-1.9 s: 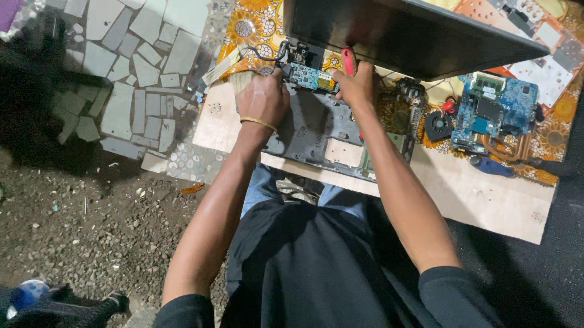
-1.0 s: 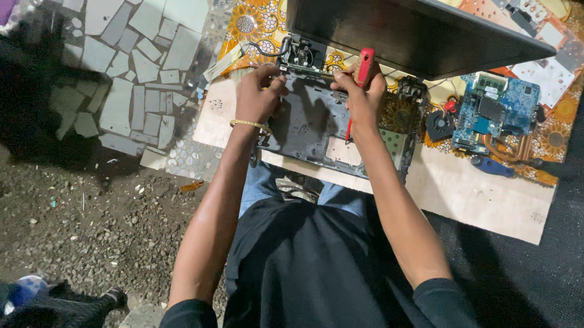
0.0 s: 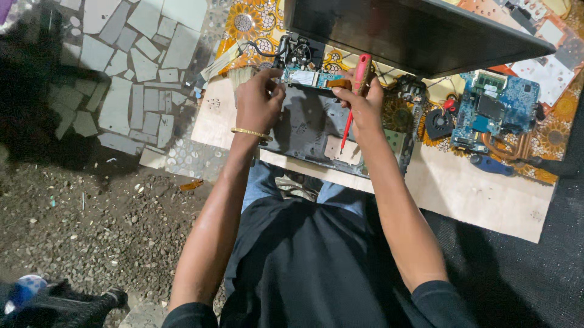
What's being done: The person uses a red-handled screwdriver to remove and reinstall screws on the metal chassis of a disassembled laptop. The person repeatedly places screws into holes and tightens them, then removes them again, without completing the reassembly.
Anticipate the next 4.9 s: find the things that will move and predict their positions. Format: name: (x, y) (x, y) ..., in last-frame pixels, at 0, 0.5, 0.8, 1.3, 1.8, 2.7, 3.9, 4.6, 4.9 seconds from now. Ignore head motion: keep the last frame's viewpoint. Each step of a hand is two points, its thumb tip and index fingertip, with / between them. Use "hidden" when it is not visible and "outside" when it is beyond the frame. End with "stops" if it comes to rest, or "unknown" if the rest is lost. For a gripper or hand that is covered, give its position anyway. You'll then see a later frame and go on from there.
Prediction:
red-handled screwdriver: (360, 78) (354, 55) (369, 66) (343, 76) (364, 61) (362, 69) (348, 76) (348, 82) (344, 79)
small blue circuit board with orange ribbon cable: (307, 78) (315, 53) (267, 46) (278, 33) (325, 56) (310, 61) (302, 76) stops
left hand: (280, 87)/(282, 75) (309, 57)/(302, 59) (272, 45)/(270, 50) (279, 42)/(276, 37) (321, 59)/(331, 48) (287, 80)/(277, 48) (273, 94)/(279, 72) (297, 112)/(293, 85) (274, 108)/(267, 79)
right hand: (332, 88)/(350, 72) (327, 62)/(339, 46) (342, 69)/(345, 66) (324, 81)/(331, 81) (338, 60)/(347, 56) (343, 67)/(349, 66) (329, 84)/(343, 74) (328, 89)/(340, 84) (326, 88)/(356, 70)

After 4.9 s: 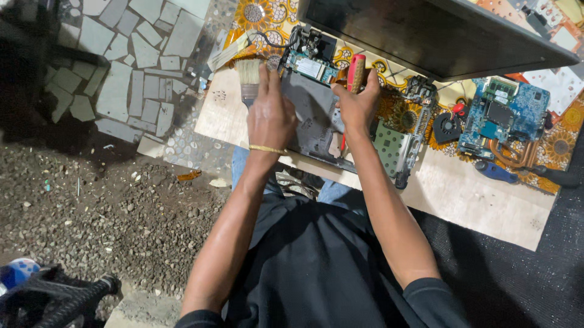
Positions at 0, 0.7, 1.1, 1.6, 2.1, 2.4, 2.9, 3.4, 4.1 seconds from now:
red-handled screwdriver: (355, 77) (349, 75) (348, 75) (368, 81) (424, 144) (430, 168) (424, 167) (425, 168) (424, 173)
left hand: (282, 102)/(277, 72) (284, 100)/(285, 77) (313, 104)/(318, 76) (312, 112)/(323, 76) (317, 112)/(327, 74) (322, 93)/(327, 80) (311, 83)/(324, 58) (306, 112)/(325, 72) (319, 104)/(324, 76)
right hand: (336, 85)/(368, 68) (335, 81)/(350, 82) (337, 82)/(348, 71) (350, 91)/(358, 80) (408, 139)/(405, 137) (406, 160)/(421, 152) (405, 161)/(418, 152) (403, 161)/(418, 153) (401, 166)/(416, 158)

